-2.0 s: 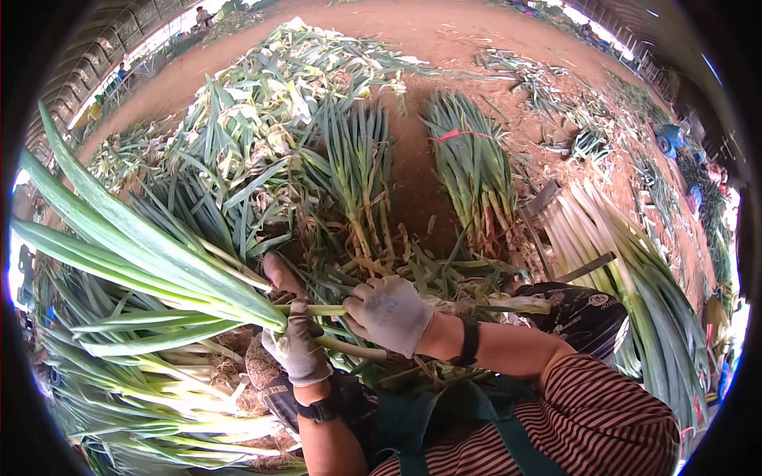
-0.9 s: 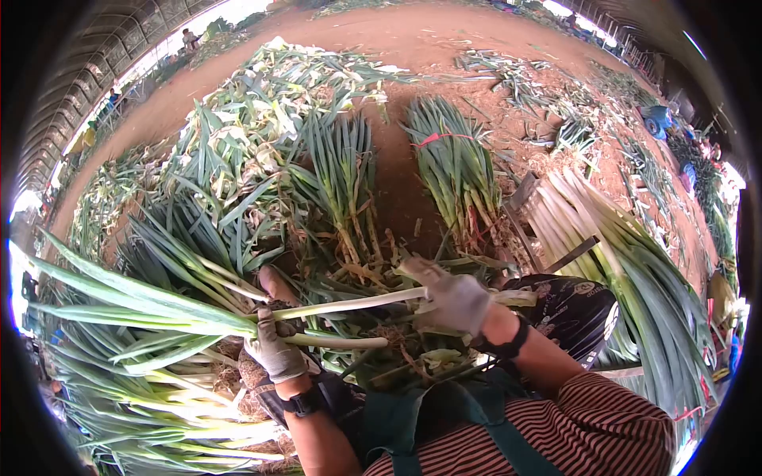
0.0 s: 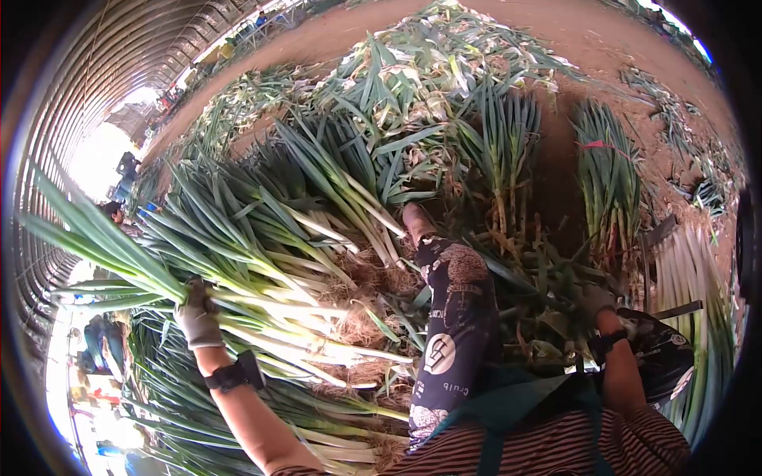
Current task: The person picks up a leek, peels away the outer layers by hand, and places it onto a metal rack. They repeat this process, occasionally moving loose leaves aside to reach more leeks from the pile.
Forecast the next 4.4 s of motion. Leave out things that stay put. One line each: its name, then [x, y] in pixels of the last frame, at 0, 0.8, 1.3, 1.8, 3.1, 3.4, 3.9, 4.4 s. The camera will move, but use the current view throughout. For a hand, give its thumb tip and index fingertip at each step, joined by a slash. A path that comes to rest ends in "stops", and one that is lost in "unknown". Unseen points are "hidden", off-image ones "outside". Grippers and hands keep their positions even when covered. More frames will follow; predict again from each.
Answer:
pair of leeks: [179, 293] [193, 336] [227, 342] hidden hidden hidden hidden hidden
thin peeled leek: hidden hidden hidden [254, 323] [264, 321] [281, 322] [336, 304] [374, 327]
left hand: [197, 279]/[198, 280] [203, 330]/[207, 332] [246, 327]/[228, 344] [262, 314]/[259, 327] [216, 339]/[223, 316] [235, 321]/[244, 308] [303, 312]/[303, 303] [351, 343]/[363, 339]
right hand: [578, 297]/[584, 292] [563, 305]/[572, 293] [569, 310]/[575, 305] [568, 311]/[572, 307] [430, 321]/[435, 257] [459, 349]/[464, 331] [502, 299]/[521, 301] [548, 231]/[557, 239]

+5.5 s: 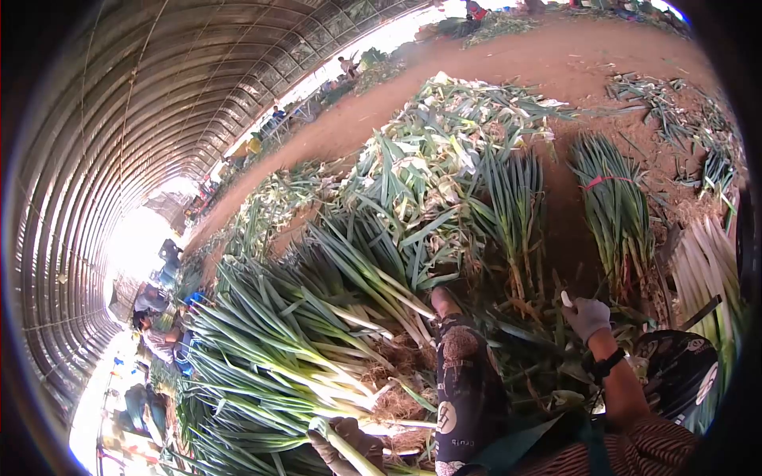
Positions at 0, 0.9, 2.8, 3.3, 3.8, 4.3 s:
thin peeled leek: [355, 457] [288, 429] hidden hidden hidden hidden
bundle of unpeeled leeks: [616, 212] [616, 212] [614, 215] [589, 224] [563, 232] [571, 235]
red plastic tie: hidden hidden [627, 285] [611, 290] [595, 294] [592, 291]
left hand: [307, 431]/[339, 427] [279, 417]/[283, 420] [508, 279]/[509, 284] unknown
right hand: [566, 309]/[577, 309] [535, 349]/[543, 338] [646, 226]/[645, 250] unknown

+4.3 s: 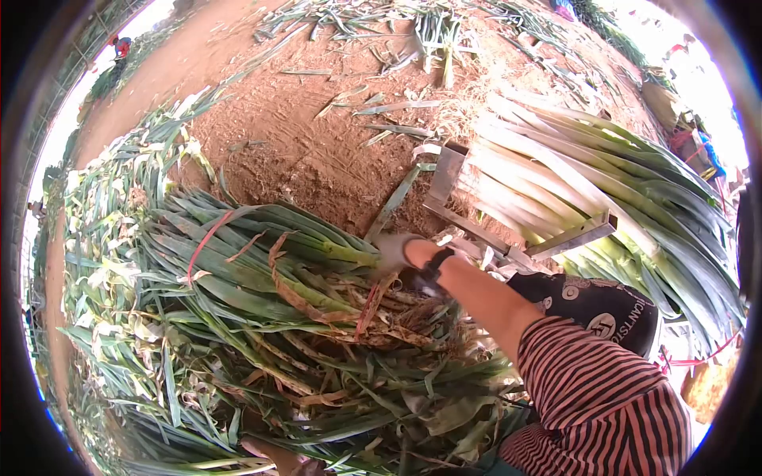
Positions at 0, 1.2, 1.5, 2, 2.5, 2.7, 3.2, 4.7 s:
bundle of unpeeled leeks: [286, 268] [242, 274] stops
long knife: hidden hidden hidden hidden hidden hidden [571, 345] [366, 314]
red plastic tie: [371, 307] [304, 321] [304, 321] [304, 321] [304, 321] [304, 321] [304, 321] [335, 344]
left hand: [319, 470]/[316, 462] [409, 415]/[397, 414] [423, 433]/[411, 427] [429, 437]/[405, 431] [446, 435]/[425, 429] [448, 432]/[427, 427] [406, 445]/[392, 435] [329, 365]/[333, 367]
right hand: [372, 278]/[374, 243] [347, 312]/[362, 280] [392, 421]/[401, 390] [449, 353]/[445, 295] [556, 357]/[565, 345] [548, 339]/[552, 338] [566, 350]/[570, 347] [409, 329]/[419, 327]

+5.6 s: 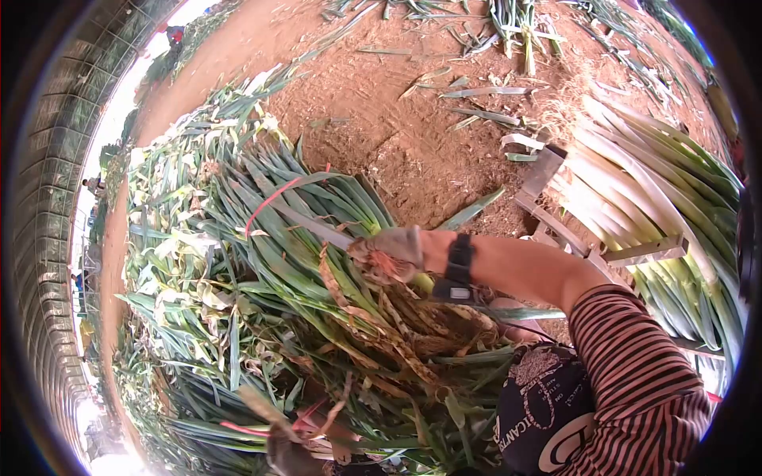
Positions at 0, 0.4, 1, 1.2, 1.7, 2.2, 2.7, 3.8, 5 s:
long knife: [312, 226] [309, 220] [513, 218] [516, 234] [516, 234] [516, 234] [516, 234] hidden hidden
red plastic tie: [280, 428] [325, 440] [360, 435] [362, 417] [378, 292] hidden hidden hidden hidden
left hand: [277, 434]/[282, 424] [311, 446]/[322, 436] [367, 436]/[378, 428] [378, 413]/[380, 403] [349, 456]/[356, 441] outside outside outside outside/[470, 467]
right hand: [353, 250]/[362, 260] [335, 234]/[337, 231] [508, 280]/[511, 251] [442, 382]/[410, 357] [427, 308]/[430, 299] unknown

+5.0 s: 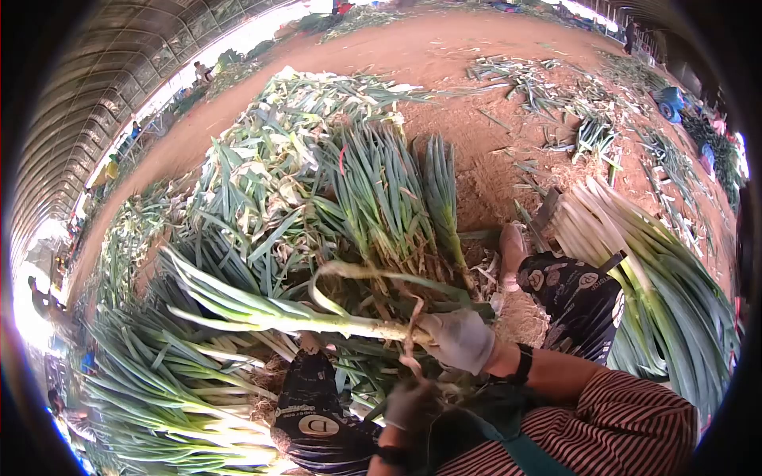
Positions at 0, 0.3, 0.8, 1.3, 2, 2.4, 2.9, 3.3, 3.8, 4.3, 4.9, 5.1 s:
thick leek: [310, 321] [286, 321] [290, 325] [288, 330] [275, 405] [277, 386] [280, 367] [281, 363] [287, 315] [275, 361] [274, 379] [282, 376]
left hand: [431, 385]/[424, 379] [303, 359]/[341, 347] [290, 354]/[324, 330] [307, 342]/[326, 334] [382, 361]/[387, 356] [292, 403]/[298, 390] [325, 388]/[311, 389] [332, 387]/[324, 393] [317, 367]/[291, 346] [286, 361]/[288, 356] [262, 377]/[250, 353] [272, 371]/[261, 344]
right hand: [424, 340]/[423, 321] [420, 396]/[410, 373] [413, 398]/[413, 389] [425, 401]/[415, 399] [435, 415]/[433, 396] [430, 414]/[427, 397] [430, 407]/[428, 393] [420, 399]/[423, 392] [425, 363]/[427, 364] [341, 374]/[327, 362] [516, 304]/[508, 299] [429, 345]/[421, 301]

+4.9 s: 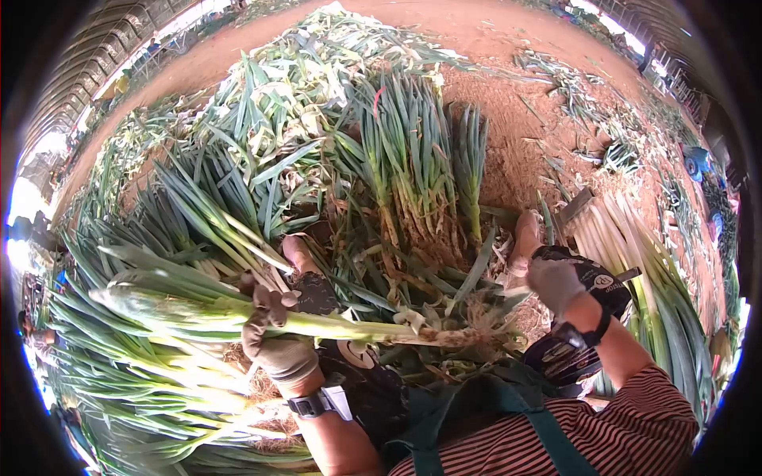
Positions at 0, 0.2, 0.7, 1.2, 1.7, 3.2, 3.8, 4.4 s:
thick leek: [276, 319] [292, 316] [304, 309] [298, 305] [274, 326] [270, 348] [288, 345] [237, 358]
left hand: [263, 314]/[251, 280] [282, 308]/[270, 271] [281, 311]/[299, 258] [273, 288]/[289, 266] [237, 285]/[247, 285] [292, 336]/[266, 322] [298, 342]/[270, 325] [300, 343]/[266, 331]
right hand: [540, 287]/[535, 279] [469, 306]/[472, 255] [398, 341]/[384, 310] [390, 373]/[381, 364] [624, 376]/[604, 371] [382, 352]/[389, 337] [371, 339]/[374, 321] [346, 342]/[341, 328]

